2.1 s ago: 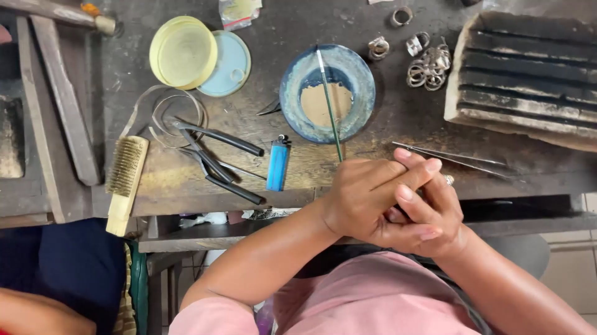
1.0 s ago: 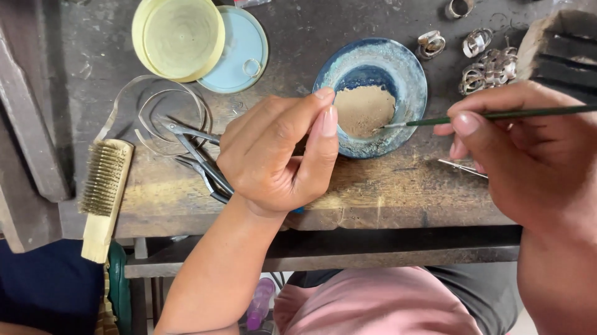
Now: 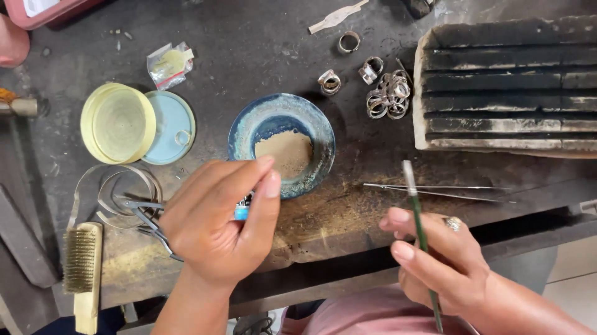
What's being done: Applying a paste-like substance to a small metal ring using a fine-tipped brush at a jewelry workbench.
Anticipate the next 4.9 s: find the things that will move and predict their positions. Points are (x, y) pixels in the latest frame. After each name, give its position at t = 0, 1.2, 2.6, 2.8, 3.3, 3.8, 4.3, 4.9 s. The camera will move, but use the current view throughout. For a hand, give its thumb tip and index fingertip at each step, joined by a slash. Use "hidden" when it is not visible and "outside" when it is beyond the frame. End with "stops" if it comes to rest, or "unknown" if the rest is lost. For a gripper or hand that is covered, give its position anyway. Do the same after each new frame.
green fine-tipped paintbrush: (423, 244) (466, 216) (401, 168) (343, 148) (296, 136) (294, 140) (295, 139) (305, 135)
small ornate silver ring: hidden (305, 150) (235, 169) (229, 171) (231, 171) (219, 167) (206, 170) (215, 159)
left hand: (268, 173)/(270, 163) (294, 148)/(299, 139) (230, 164)/(226, 157) (225, 166)/(219, 159) (230, 165)/(217, 160) (232, 171)/(207, 164) (223, 175)/(193, 173) (219, 167)/(202, 168)
right hand: (408, 247)/(399, 246) (444, 231)/(438, 218) (387, 150)/(379, 144) (337, 143)/(344, 143) (305, 116)/(316, 123) (303, 118)/(312, 127) (302, 118)/(311, 129) (304, 125)/(316, 134)

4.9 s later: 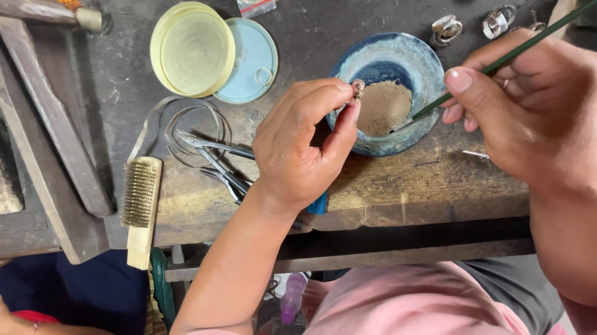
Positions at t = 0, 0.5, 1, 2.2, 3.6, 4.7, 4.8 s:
green fine-tipped paintbrush: (494, 67) (492, 74) (477, 46) (500, 125) (490, 129) (498, 100) (501, 101)
small ornate silver ring: (358, 89) (354, 81) (348, 76) (357, 99) (358, 100) (354, 93) (353, 92)
left hand: (352, 101)/(348, 96) (343, 89)/(348, 85) (338, 81)/(341, 76) (348, 97)/(356, 82) (348, 95)/(355, 82) (347, 94)/(350, 81) (347, 95)/(347, 83)
right hand: (448, 67)/(458, 80) (498, 62)/(476, 84) (477, 31)/(481, 27) (481, 121)/(482, 105) (467, 130)/(473, 110) (436, 113)/(437, 111) (444, 104)/(448, 104)

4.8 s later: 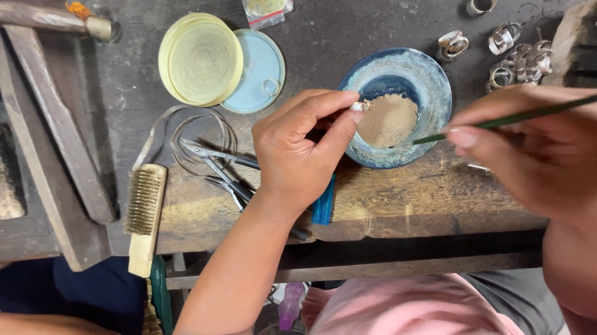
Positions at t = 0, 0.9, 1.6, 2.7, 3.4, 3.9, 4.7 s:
green fine-tipped paintbrush: (508, 119) (487, 66) (507, 64) (501, 131) (508, 106) (490, 72) (512, 123)
right hand: (451, 120)/(455, 119) (476, 57)/(476, 60) (498, 53)/(489, 62) (495, 136)/(496, 116) (515, 111)/(492, 100) (471, 61)/(461, 71) (519, 132)/(503, 114)

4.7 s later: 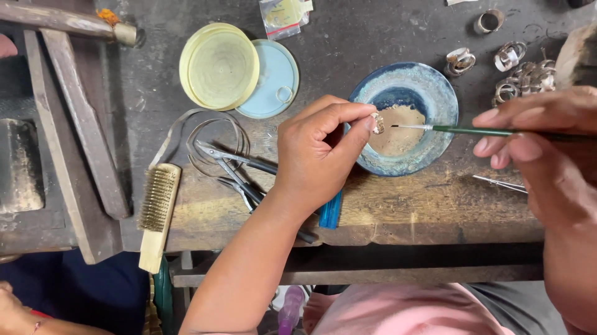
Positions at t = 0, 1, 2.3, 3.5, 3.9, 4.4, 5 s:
green fine-tipped paintbrush: (518, 134) (506, 149) (503, 112) (500, 80) (508, 82) (507, 142) (498, 146)
left hand: (370, 120)/(375, 114) (372, 120)/(378, 113) (369, 116)/(373, 108) (368, 118)/(367, 125) (366, 121)/(363, 129) stops
right hand: (524, 143)/(509, 125) (509, 153)/(512, 134) (471, 113)/(468, 113) (483, 73)/(474, 83) (500, 74)/(488, 80) (499, 150)/(504, 128) (493, 150)/(495, 132)

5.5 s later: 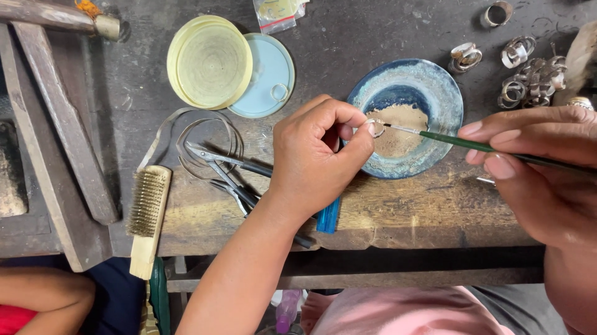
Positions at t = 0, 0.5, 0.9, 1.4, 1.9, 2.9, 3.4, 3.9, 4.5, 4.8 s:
green fine-tipped paintbrush: (504, 152) (509, 157) (521, 160) (526, 68) (516, 71) (511, 132) (511, 134) (509, 134) (517, 148) (526, 147)
left hand: (362, 130)/(362, 137) (370, 122)/(376, 123) (373, 123)/(379, 111) (366, 117)/(372, 110) (367, 119)/(373, 109) (372, 129)/(379, 117) (372, 129)/(379, 118) (371, 130)/(378, 118) (374, 130)/(377, 127) (370, 132)/(376, 131)
right hand: (500, 157)/(501, 138) (505, 159)/(507, 143) (526, 165)/(526, 144) (497, 62)/(490, 75) (492, 64)/(485, 76) (509, 136)/(496, 123) (519, 144)/(510, 121) (519, 144)/(508, 124) (520, 153)/(491, 148) (531, 151)/(503, 163)

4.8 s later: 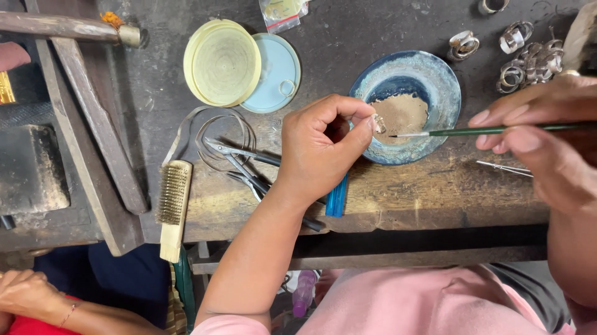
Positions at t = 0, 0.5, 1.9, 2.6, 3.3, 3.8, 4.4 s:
green fine-tipped paintbrush: (513, 129) (504, 95) (501, 63) (500, 127) (493, 126) (507, 69) (494, 69)
small ornate silver ring: (379, 124) (368, 121) stops
left hand: (369, 122)/(374, 121) (360, 118)/(363, 120) (358, 115)/(358, 115) (357, 119)/(360, 120) (357, 119)/(360, 120) (358, 116)/(362, 116) (362, 119)/(363, 128)
right hand: (516, 133)/(495, 146) (471, 100)/(468, 106) (494, 57)/(503, 49) (504, 133)/(506, 109) (491, 133)/(495, 115) (501, 60)/(497, 56) (482, 57)/(475, 67)

